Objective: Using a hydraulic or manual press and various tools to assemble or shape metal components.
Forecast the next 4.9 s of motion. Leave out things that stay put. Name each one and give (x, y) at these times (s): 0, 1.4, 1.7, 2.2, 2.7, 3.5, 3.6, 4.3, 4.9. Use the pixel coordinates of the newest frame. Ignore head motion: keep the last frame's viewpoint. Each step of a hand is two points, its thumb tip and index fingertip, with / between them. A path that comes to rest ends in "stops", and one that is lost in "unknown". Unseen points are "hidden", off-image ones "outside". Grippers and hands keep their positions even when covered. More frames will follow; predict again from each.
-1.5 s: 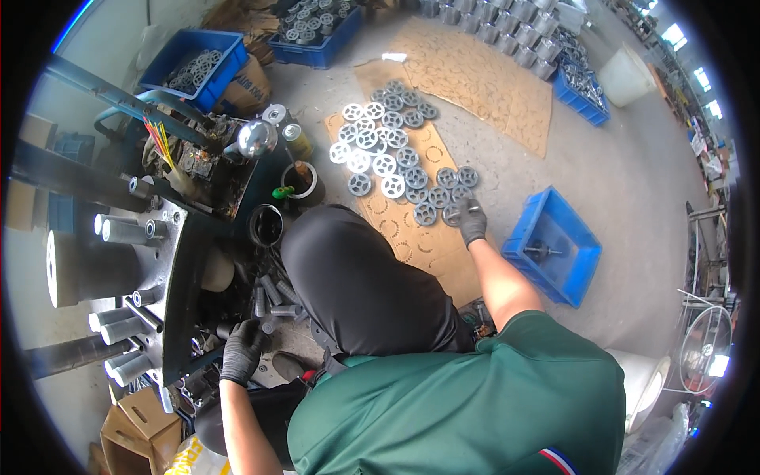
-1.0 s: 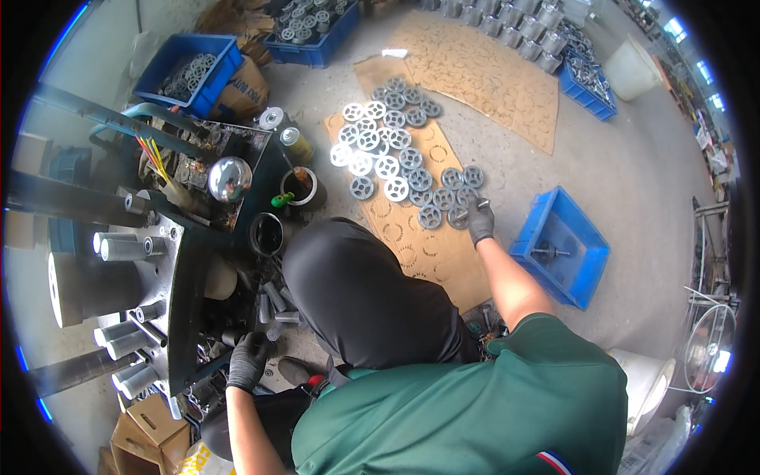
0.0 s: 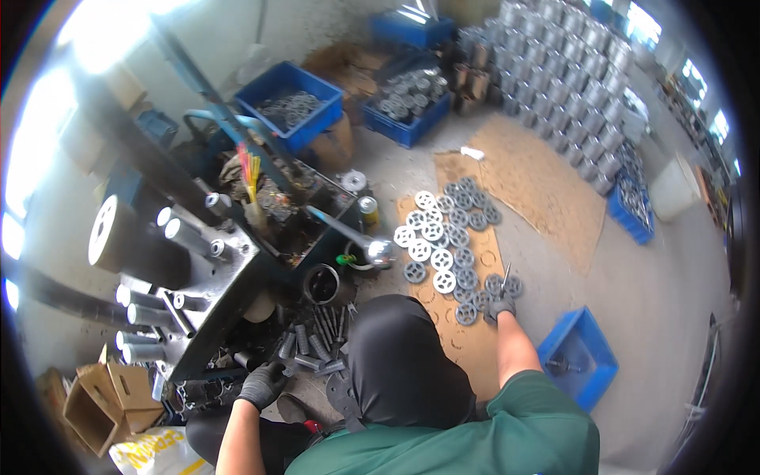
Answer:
steel shaft with bearing and spoked wheel: (502, 291) (423, 235) (269, 302) (247, 349) (226, 337) (90, 201) (92, 199) stops
long steel sleeve tube: (177, 313) (177, 313) (177, 313) (177, 313) (171, 306) (58, 160) (60, 156) (71, 154) (71, 152)
blue press lever with chrome ball knob: (346, 230) (346, 230) (346, 230) (346, 230) (346, 230) (346, 230) (346, 230) (307, 228) (370, 232)
left hand: (287, 379)/(283, 369) (309, 345)/(302, 324) (266, 332)/(260, 304) (266, 350)/(266, 348) (232, 331)/(241, 322) (93, 184)/(94, 183) (95, 182)/(95, 181) (97, 186)/(99, 186) (89, 185)/(80, 191)
right hand: (490, 299)/(500, 290) (420, 261)/(414, 239) (287, 307)/(272, 277) (293, 328)/(289, 312) (304, 331)/(299, 312) (292, 338)/(285, 320) (291, 339)/(284, 321) (289, 289)/(274, 275) (405, 315)/(416, 300)

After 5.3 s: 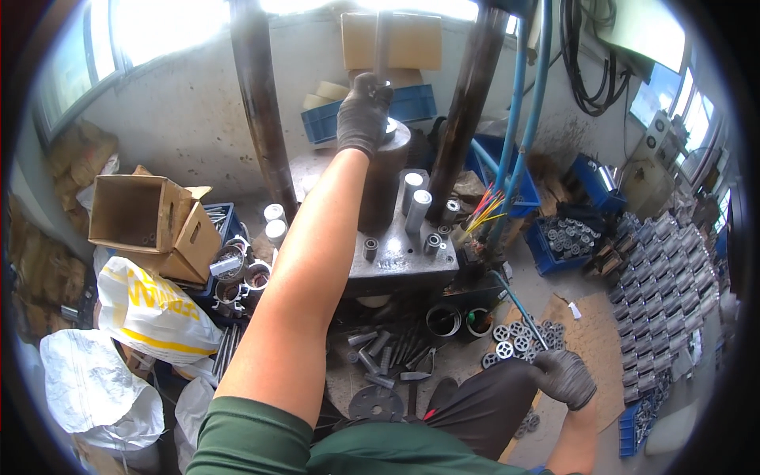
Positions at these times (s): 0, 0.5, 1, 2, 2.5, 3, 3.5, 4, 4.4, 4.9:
long steel sleeve tube: (382, 45) (383, 45) (382, 42) (381, 47) (378, 49) (373, 48) (372, 56) (370, 60) stops
blue press lever with chrome ball knob: (525, 315) (523, 314) (523, 314) (546, 259) (526, 311) (526, 312) (525, 316) (526, 312) stops
left hand: (387, 90)/(373, 83) (386, 100)/(378, 84) (383, 103)/(377, 82) (392, 100)/(377, 88) (372, 87)/(370, 82) (372, 89)/(372, 86) (370, 93)/(375, 92) (367, 97)/(375, 96) stops
right hand: (531, 373)/(539, 370) (532, 368)/(541, 369) (532, 368)/(541, 367) (589, 208)/(587, 200) (540, 367)/(541, 358) (539, 365)/(534, 352) (532, 371)/(542, 370) (540, 368)/(538, 358) (542, 363)/(539, 353) (544, 360)/(541, 349)

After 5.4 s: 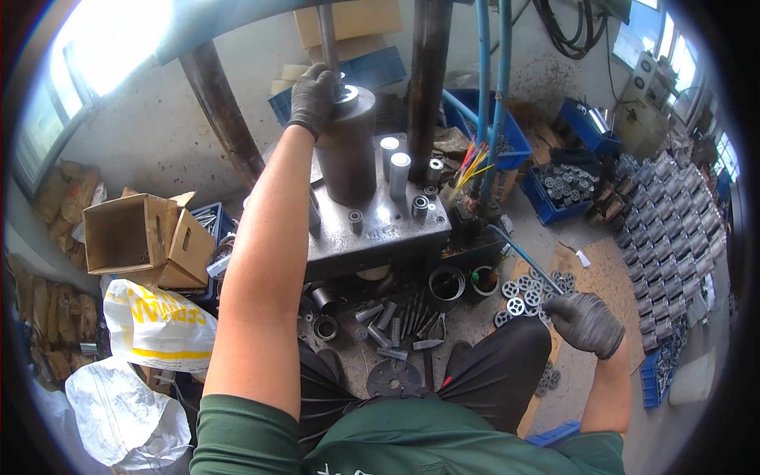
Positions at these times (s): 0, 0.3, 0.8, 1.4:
blue press lever with chrome ball knob: (532, 264) (539, 246) (538, 191) (541, 188)
right hand: (555, 318)/(547, 308) (572, 254)/(569, 246) (557, 120)/(560, 120) (552, 119)/(564, 126)

